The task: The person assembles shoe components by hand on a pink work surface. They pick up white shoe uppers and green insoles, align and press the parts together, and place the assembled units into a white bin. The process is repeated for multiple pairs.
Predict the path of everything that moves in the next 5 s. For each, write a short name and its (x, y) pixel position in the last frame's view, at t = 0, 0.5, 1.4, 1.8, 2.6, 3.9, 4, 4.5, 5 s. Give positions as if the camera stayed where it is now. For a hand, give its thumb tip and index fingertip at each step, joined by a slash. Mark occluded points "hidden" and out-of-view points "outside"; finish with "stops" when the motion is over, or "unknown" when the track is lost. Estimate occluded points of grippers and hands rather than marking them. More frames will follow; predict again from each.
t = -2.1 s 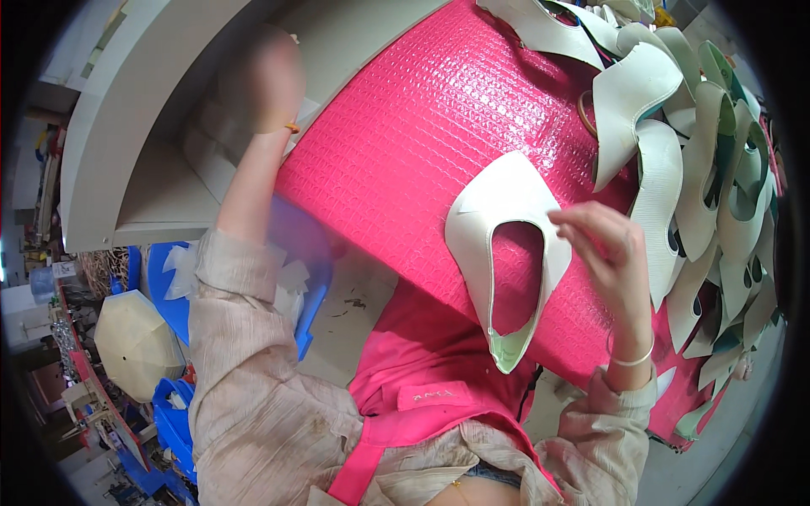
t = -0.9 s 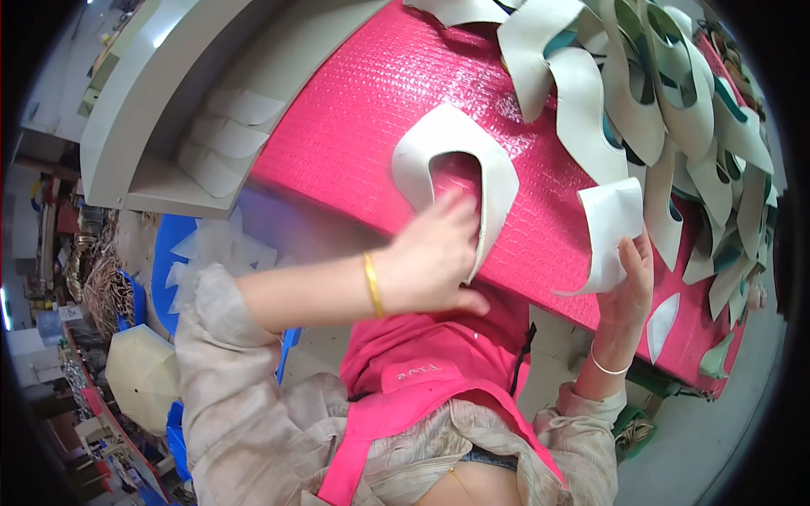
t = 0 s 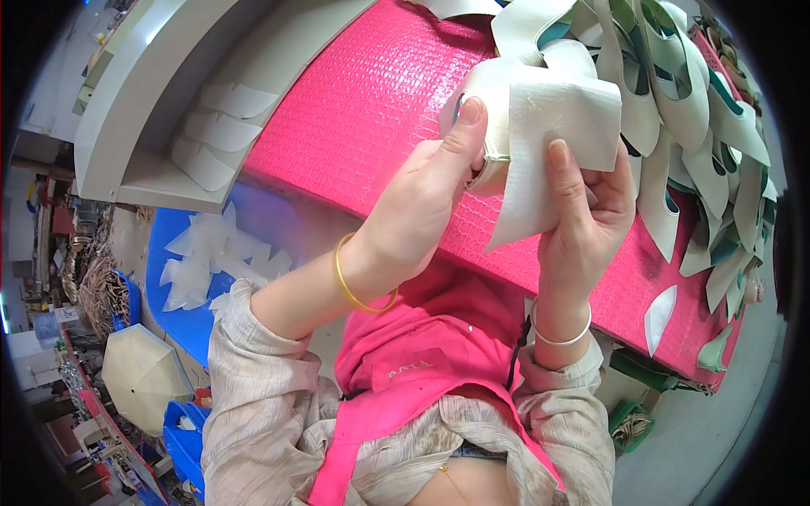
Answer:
white shoe upper with green and teal lining: (483, 108) (526, 97) (507, 82) (480, 147) (476, 167) (447, 132) (447, 131) (432, 131) (447, 142)
white heel stiffener sheet: (551, 137) (565, 123) (551, 139) (492, 196) (472, 237) (431, 128) (427, 128) (465, 158) (448, 121)
left hand: (470, 107)/(531, 140) (567, 59)/(572, 95) (499, 174)/(513, 159) (461, 244)/(471, 228) (462, 238)/(461, 201) (373, 95)/(404, 113) (377, 90)/(408, 109) (482, 219)/(483, 207) (406, 167)/(410, 144)
right hand: (559, 151)/(581, 107) (541, 188)/(626, 149) (589, 149)/(597, 131) (514, 139)/(520, 132) (474, 189)/(474, 171) (423, 172)/(412, 172) (435, 178)/(421, 177) (509, 121)/(479, 154) (427, 164)/(425, 145)

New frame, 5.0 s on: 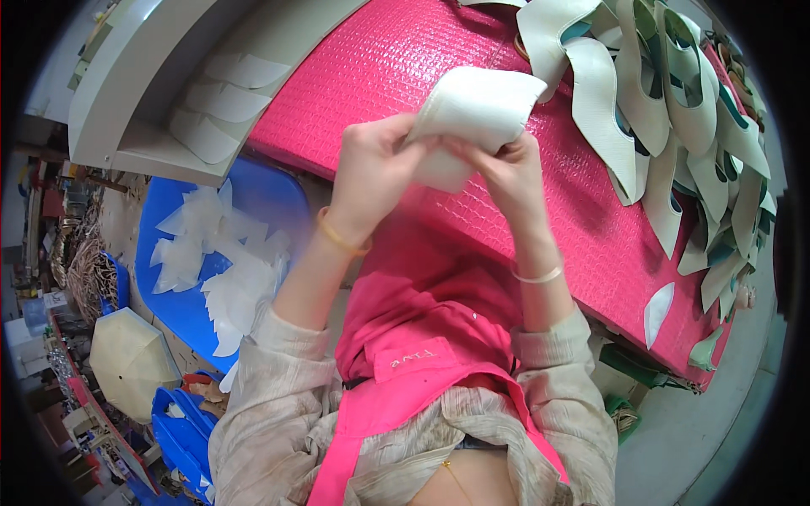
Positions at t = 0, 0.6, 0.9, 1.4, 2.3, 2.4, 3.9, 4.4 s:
white shoe upper with green and teal lining: (468, 124) (454, 112) (481, 148) (545, 123) (509, 137) (506, 139) (565, 126) (473, 148)
white heel stiffener sheet: (481, 101) (409, 70) hidden hidden hidden hidden hidden hidden
left hand: (437, 142)/(439, 121) (399, 88)/(373, 71) (416, 93)/(442, 120) (504, 17)/(562, 60) (479, 202)/(509, 171) (477, 210)/(508, 179) (522, 172)/(528, 166) (502, 197)/(496, 183)
right hand: (457, 141)/(454, 123) (476, 119)/(502, 96) (514, 62)/(500, 87) (552, 107)/(581, 78) (541, 71)/(548, 100) (536, 73)/(547, 104) (582, 181)/(572, 161) (532, 199)/(531, 184)

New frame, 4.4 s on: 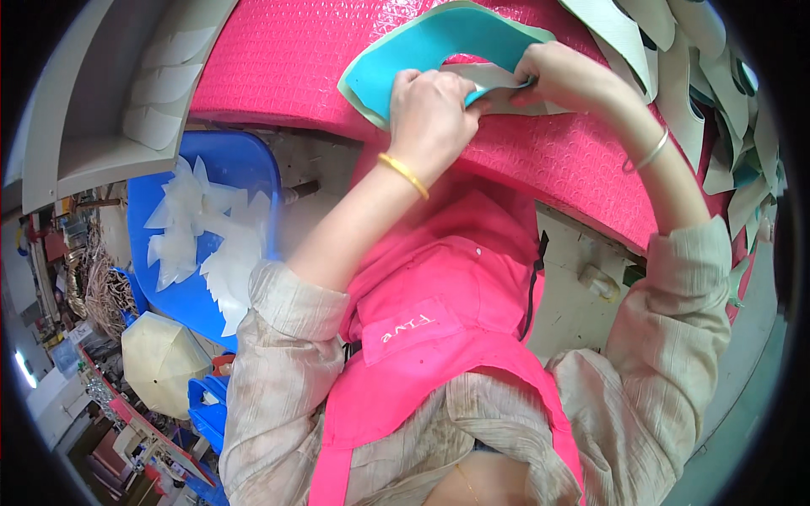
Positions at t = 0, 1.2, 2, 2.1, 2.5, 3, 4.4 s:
white shoe upper with green and teal lining: (437, 51) (451, 65) (521, 43) (546, 44) (567, 53) (528, 50) (521, 55)
left hand: (483, 101)/(473, 86) (528, 149)/(536, 120) (557, 122)/(556, 117) (551, 120)/(544, 121) (512, 139)/(510, 134) (507, 148)/(508, 141) (456, 153)/(466, 128)
right hand: (523, 102)/(519, 85) (550, 96)/(544, 84) (585, 91)/(568, 69) (588, 94)/(577, 76) (583, 112)/(577, 93) (544, 114)/(532, 85) (507, 102)/(496, 72)

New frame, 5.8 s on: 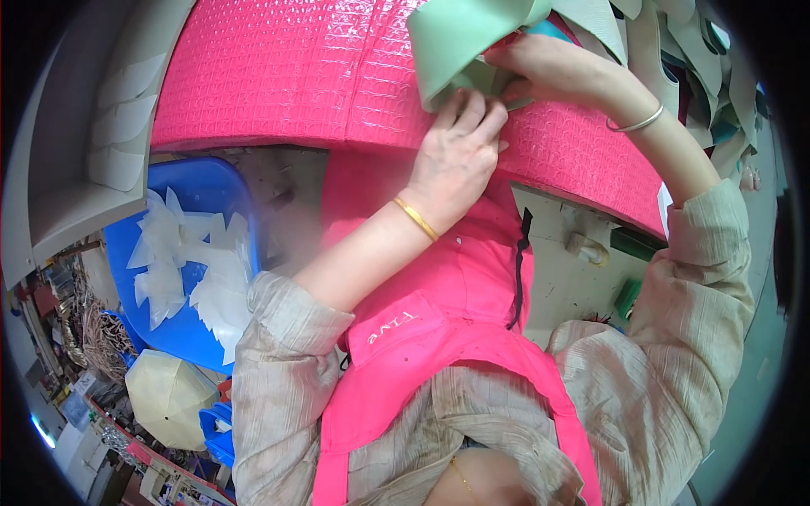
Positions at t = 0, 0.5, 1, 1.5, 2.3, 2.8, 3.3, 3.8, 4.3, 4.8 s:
white shoe upper with green and teal lining: (468, 40) (473, 47) (506, 44) (514, 49) (499, 57) (492, 48) (501, 47) (517, 68) (502, 48) (421, 63)
left hand: (496, 144)/(502, 110) (517, 141)/(521, 105) (530, 133)/(527, 101) (545, 132)/(542, 95) (414, 149)/(419, 120) (419, 131)/(414, 128) (503, 184)/(515, 155) (504, 174)/(525, 131) (540, 176)/(543, 143) (463, 247)/(473, 234)
right hand: (514, 89)/(495, 69) (517, 84)/(507, 73) (540, 77)/(522, 57) (554, 60)/(542, 47) (476, 148)/(464, 97) (492, 139)/(470, 105) (574, 165)/(570, 156) (573, 160)/(574, 154) (564, 167)/(566, 167) (467, 69)/(452, 31)

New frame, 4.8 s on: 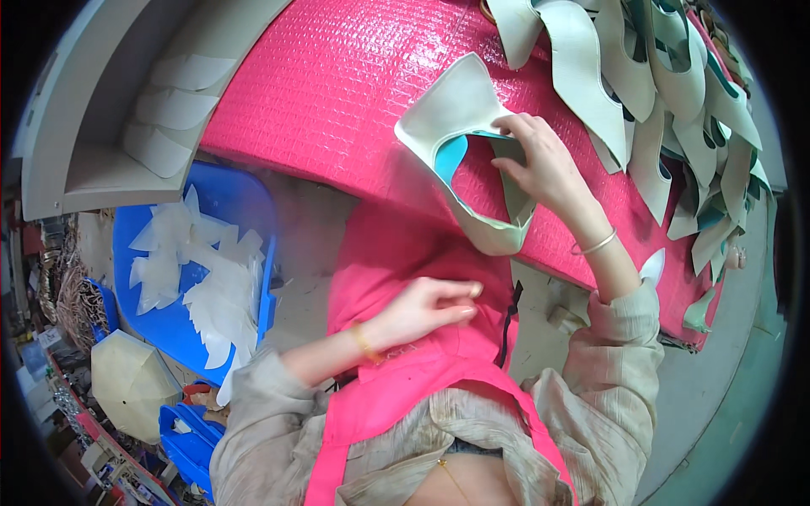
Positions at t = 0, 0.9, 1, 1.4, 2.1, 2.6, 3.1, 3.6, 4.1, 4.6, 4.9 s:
white shoe upper with green and teal lining: (466, 145) (508, 193) (515, 192) (525, 236) (519, 186) (533, 208) (533, 206) (542, 203) (553, 204) (551, 199) (551, 213)
left hand: (469, 306)/(478, 297) (493, 97)/(474, 85) (510, 129)/(490, 102) (478, 221)/(484, 219) (500, 280)/(495, 266) (495, 245)/(504, 208) (504, 218)/(513, 185) (520, 203)/(531, 178) (528, 205)/(538, 178) (586, 321)/(581, 306) (525, 236)/(543, 206)
right hand: (501, 159)/(498, 124) (555, 167)/(550, 163) (553, 173)/(547, 169) (565, 224)/(562, 210) (557, 160)/(553, 149) (518, 181)/(513, 161) (519, 171)/(515, 148) (539, 171)/(538, 153) (546, 169)/(549, 147) (563, 192)/(555, 174) (558, 188)/(561, 170)

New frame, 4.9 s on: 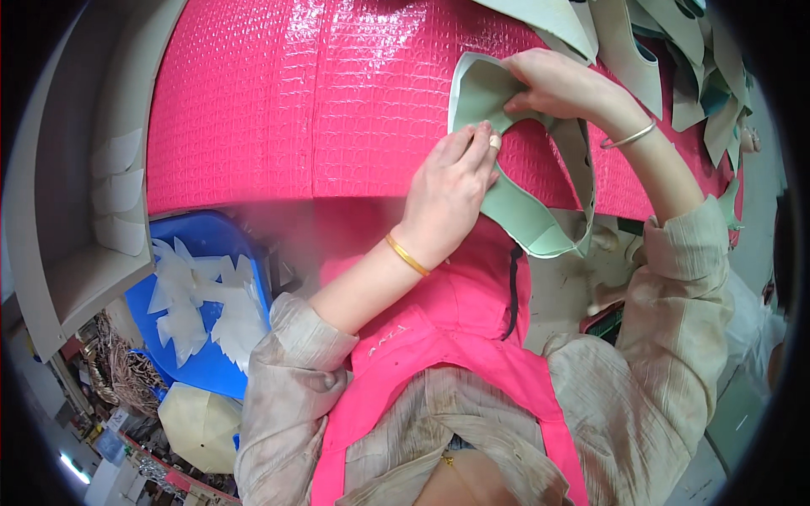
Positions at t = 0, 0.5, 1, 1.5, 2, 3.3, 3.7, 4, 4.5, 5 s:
white shoe upper with green and teal lining: (513, 139) (528, 146) (546, 143) (517, 176) (527, 158) (527, 174) (513, 122) (508, 130) (523, 125) (531, 122)
left hand: (488, 176)/(496, 136) (517, 152)/(520, 120) (526, 136)/(521, 124) (576, 121)/(585, 117) (573, 132)/(591, 128) (573, 126)/(564, 121) (527, 138)/(527, 121) (484, 169)/(490, 130) (508, 150)/(509, 122) (510, 149)/(518, 121)
right hand: (512, 106)/(509, 84) (525, 98)/(522, 77) (573, 131)/(568, 109) (563, 172)/(561, 158) (599, 153)/(592, 137) (570, 170)/(570, 159) (539, 146)/(541, 131) (523, 109)/(541, 101) (525, 99)/(545, 89) (537, 121)/(548, 87)

